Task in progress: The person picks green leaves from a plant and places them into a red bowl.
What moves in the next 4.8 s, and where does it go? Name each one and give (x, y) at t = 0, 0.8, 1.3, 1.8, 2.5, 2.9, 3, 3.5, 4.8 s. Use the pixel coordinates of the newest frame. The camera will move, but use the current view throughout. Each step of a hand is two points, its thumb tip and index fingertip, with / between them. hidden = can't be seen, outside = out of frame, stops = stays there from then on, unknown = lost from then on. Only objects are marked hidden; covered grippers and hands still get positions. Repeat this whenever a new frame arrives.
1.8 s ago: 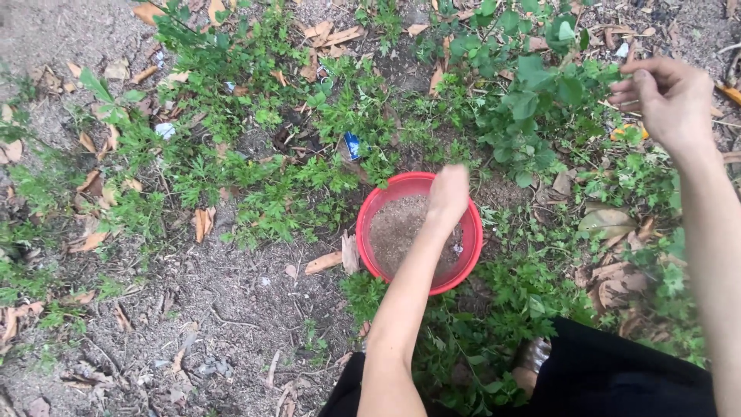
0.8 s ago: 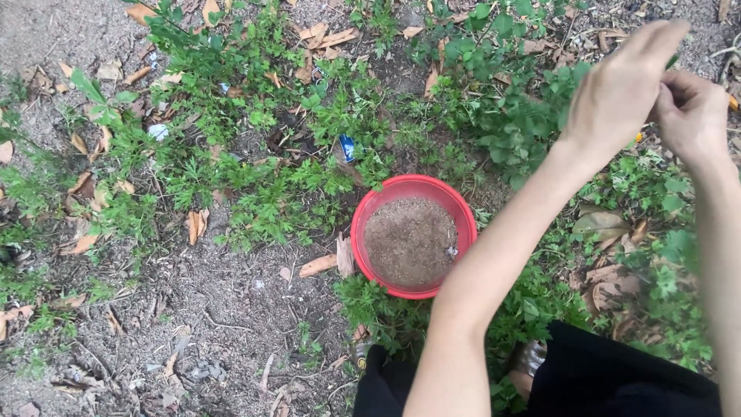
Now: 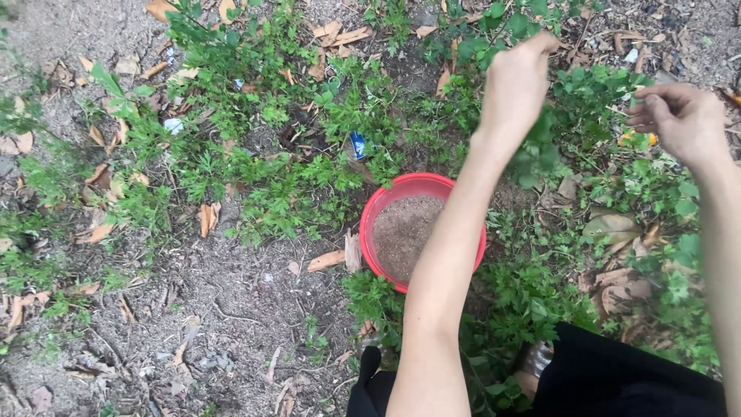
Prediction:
broad-leaved green plant branch: (533, 133) (549, 92) (477, 109) (476, 131) (545, 94) (499, 98) (471, 106) (474, 118) (561, 88)
left hand: (526, 54)/(538, 46) (650, 64)/(662, 41) (518, 78)/(525, 85) (484, 115)/(493, 101) (604, 102)/(626, 71) (546, 81)/(555, 56) (512, 85)/(519, 49) (475, 214)/(481, 208) (547, 71)/(565, 54)
right hand: (654, 95)/(638, 99) (664, 103)/(653, 106) (664, 109)/(649, 110) (627, 98)/(611, 96) (644, 111)/(634, 114) (647, 106)/(633, 107) (646, 104)/(629, 105) (628, 110)/(613, 109) (612, 116)/(600, 111)

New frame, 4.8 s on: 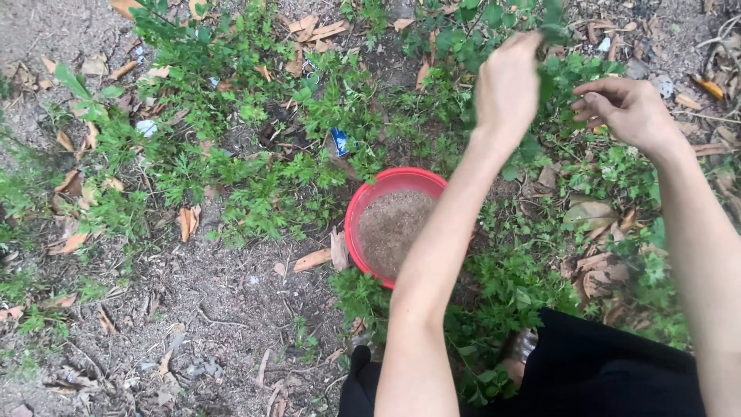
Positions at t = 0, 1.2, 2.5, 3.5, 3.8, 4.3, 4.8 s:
broad-leaved green plant branch: (533, 70) (540, 73) (535, 76) (535, 76) (535, 76) (527, 101) (554, 67)
left hand: (520, 54)/(537, 35) (603, 67)/(613, 47) (496, 89)/(499, 74) (498, 98)/(504, 84) (501, 95)/(503, 81) (489, 98)/(490, 81) (498, 94)/(503, 81)
right hand: (587, 96)/(576, 92) (662, 60)/(644, 68) unknown

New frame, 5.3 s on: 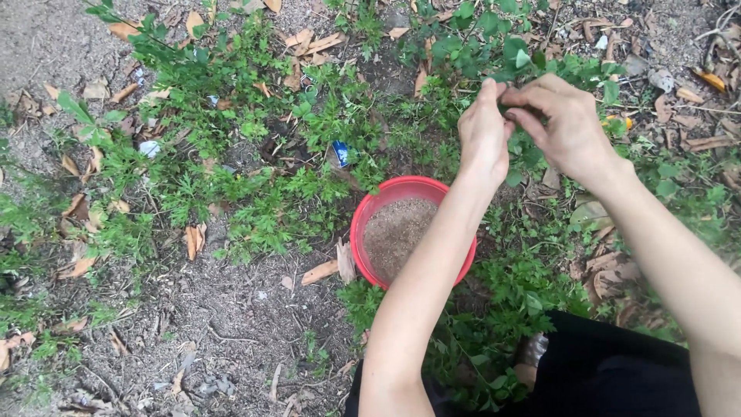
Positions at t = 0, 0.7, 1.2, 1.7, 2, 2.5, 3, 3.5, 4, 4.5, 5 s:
broad-leaved green plant branch: (521, 87) (499, 77) (567, 76) (570, 99) (507, 121) (495, 69) (517, 91) (461, 89) (475, 89) (495, 78) (495, 78)
left hand: (488, 82)/(507, 85) (442, 82)/(435, 71) (533, 65)/(541, 45) (552, 48)/(575, 10) (466, 85)/(476, 59) (488, 72)/(491, 22) (584, 84)/(619, 41) (473, 79)/(480, 33) (527, 95)/(535, 40) (451, 170)/(453, 166) (442, 162)/(446, 159)
right hand: (513, 114)/(510, 95) (597, 59)/(590, 58) (616, 65)/(605, 65) (648, 69)/(637, 73) (629, 70)/(615, 69) (612, 79)/(602, 80) (615, 90)/(611, 93) (596, 85)/(587, 82) (595, 98)/(585, 94) (538, 132)/(534, 126) (494, 162)/(497, 159)

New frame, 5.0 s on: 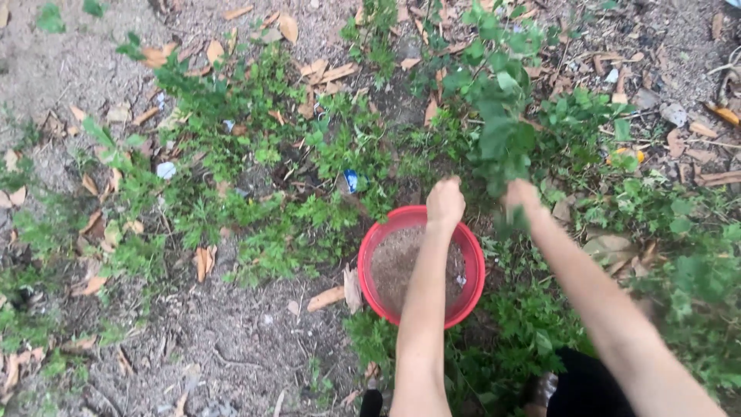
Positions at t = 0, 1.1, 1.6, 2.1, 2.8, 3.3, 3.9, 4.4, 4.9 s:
broad-leaved green plant branch: (505, 127) (505, 127) (505, 127) (505, 127) (523, 110) (519, 109) (519, 109) (516, 108) (517, 123)
left hand: (452, 193)/(457, 189) (425, 252)/(422, 241) (474, 196)/(491, 193) (518, 129)/(528, 127) (490, 134)/(496, 133) (487, 135)/(491, 128) (490, 142)/(494, 133) (495, 140)/(498, 134) (486, 135)/(487, 127)
right hand: (504, 192)/(507, 189) (518, 171)/(515, 169) (501, 177)/(490, 179) (563, 123)/(557, 122) (547, 116)/(537, 109) (580, 94)/(566, 90) (585, 95)/(569, 95) (544, 114)/(525, 108) (692, 67)/(674, 63)

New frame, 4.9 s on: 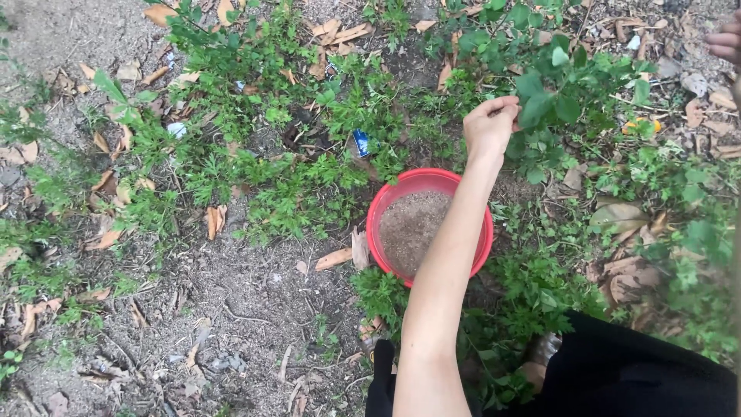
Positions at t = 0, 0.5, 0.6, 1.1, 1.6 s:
broad-leaved green plant branch: (548, 95) (561, 74) (558, 72) (559, 80) (559, 80)
left hand: (514, 108)/(516, 100) (525, 97)/(527, 87) (519, 98)/(521, 89) (509, 99)/(511, 92) (524, 99)/(526, 91)
right hand: (735, 39)/(716, 35) (587, 80)/(572, 81) (589, 75)/(572, 73) (678, 59)/(651, 57) (640, 49)/(620, 50)

